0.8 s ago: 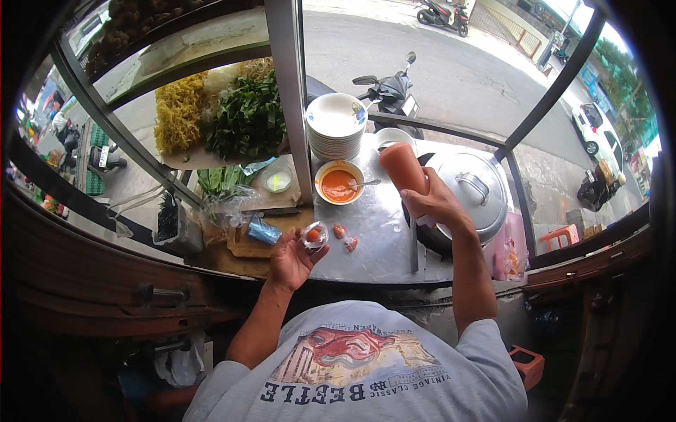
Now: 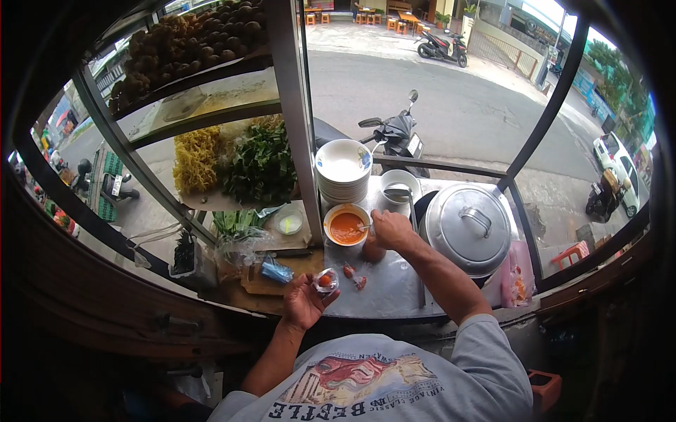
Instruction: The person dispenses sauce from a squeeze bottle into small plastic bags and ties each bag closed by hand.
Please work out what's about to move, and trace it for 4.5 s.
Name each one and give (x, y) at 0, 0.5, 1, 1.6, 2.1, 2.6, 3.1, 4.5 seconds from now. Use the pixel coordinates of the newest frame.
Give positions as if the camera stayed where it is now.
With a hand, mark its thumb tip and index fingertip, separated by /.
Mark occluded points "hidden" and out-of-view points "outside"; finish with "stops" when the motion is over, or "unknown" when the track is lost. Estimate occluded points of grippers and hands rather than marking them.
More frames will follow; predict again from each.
small clear plastic bag of sauce: (325, 281) (339, 291) (338, 292) (339, 286) (347, 286) (342, 321) (347, 310) (350, 312)
left hand: (301, 275)/(313, 276) (318, 279)/(334, 279) (330, 286)/(336, 283) (333, 286)/(335, 283) (335, 303)/(328, 294) (355, 303)/(354, 316) (348, 306)/(349, 320) (347, 307)/(352, 308)
right hand: (371, 239)/(379, 220) (340, 301)/(337, 277) (342, 284)/(346, 279) (348, 285)/(349, 274) (348, 276)/(351, 272) (353, 281)/(352, 276) (351, 308)/(355, 299) (352, 303)/(356, 301)

